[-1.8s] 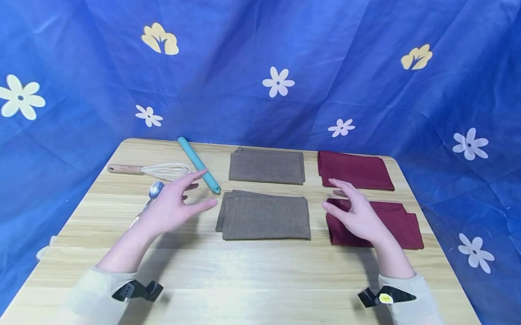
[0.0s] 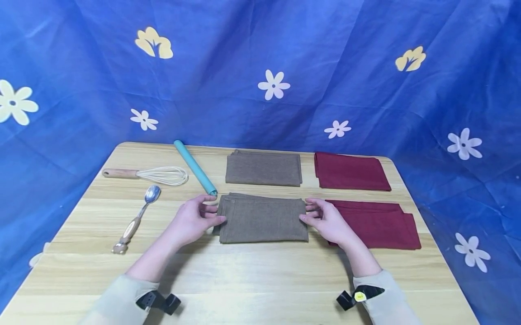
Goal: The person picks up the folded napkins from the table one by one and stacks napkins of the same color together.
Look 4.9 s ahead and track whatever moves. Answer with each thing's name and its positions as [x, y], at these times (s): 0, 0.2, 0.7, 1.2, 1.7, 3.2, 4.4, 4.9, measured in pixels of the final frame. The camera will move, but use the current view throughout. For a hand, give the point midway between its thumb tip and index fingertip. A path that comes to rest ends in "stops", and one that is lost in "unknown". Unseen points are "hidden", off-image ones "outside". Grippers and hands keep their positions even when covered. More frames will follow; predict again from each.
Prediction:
folded gray-brown napkin: [263, 219] [263, 219] [263, 221] [264, 220] [263, 220] [265, 206] [268, 174] [267, 164]
left hand: [206, 209] [204, 209] [210, 216] [212, 215] [209, 214] [208, 196] [214, 165] [214, 154]
right hand: [289, 209] [288, 209] [289, 210] [287, 211] [288, 211] [295, 197] [298, 170] [293, 159]

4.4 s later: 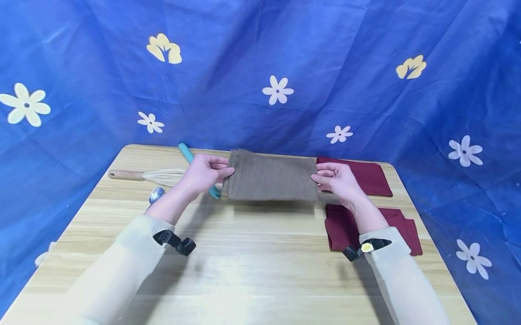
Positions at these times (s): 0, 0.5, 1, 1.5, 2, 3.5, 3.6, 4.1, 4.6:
folded gray-brown napkin: [271, 177] [270, 167] [267, 164] [267, 169] stops
left hand: [218, 167] [219, 156] [218, 153] [220, 157] [219, 162] [218, 165] [218, 165] stops
right hand: [300, 173] [295, 162] [289, 160] [287, 164] [287, 167] [288, 170] [288, 169] [293, 168] [306, 165]

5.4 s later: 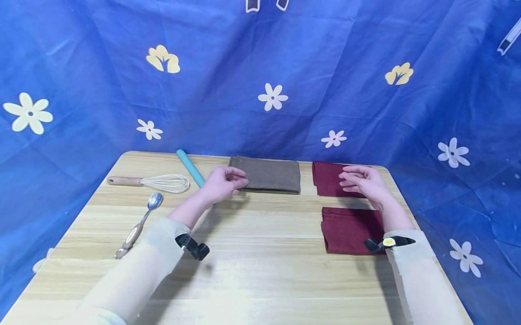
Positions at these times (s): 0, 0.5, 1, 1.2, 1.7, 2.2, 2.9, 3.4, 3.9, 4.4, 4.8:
left hand: [232, 179] [245, 189] [260, 196] [268, 200] [289, 215] [303, 223] [312, 223] [317, 225] [315, 221] stops
right hand: [330, 172] [358, 182] [380, 195] [387, 200] [393, 212] [388, 219] [382, 224] stops

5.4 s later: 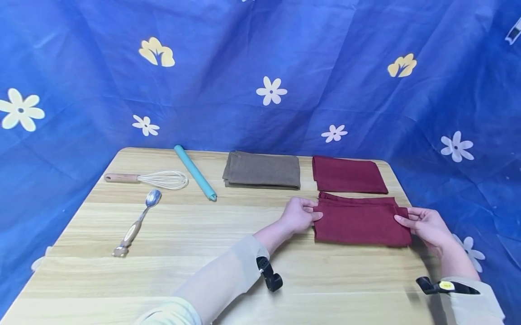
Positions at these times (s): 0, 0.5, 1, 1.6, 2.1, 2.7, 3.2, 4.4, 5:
folded burgundy napkin: [361, 220] [360, 213] [358, 204] [357, 193] [356, 180] [354, 174] stops
left hand: [308, 211] [305, 204] [304, 196] [304, 185] [304, 173] [304, 169] [301, 175] stops
right hand: [382, 216] [380, 207] [378, 197] [377, 187] [375, 176] [372, 172] [371, 178] [375, 178] [375, 179]

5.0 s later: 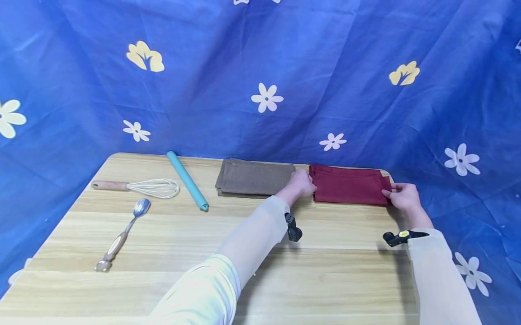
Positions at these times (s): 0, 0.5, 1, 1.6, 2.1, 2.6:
left hand: [300, 186] [301, 185] [301, 185] [298, 175] [283, 156] [260, 147]
right hand: [375, 189] [374, 188] [374, 188] [384, 181] [373, 174] [354, 167]

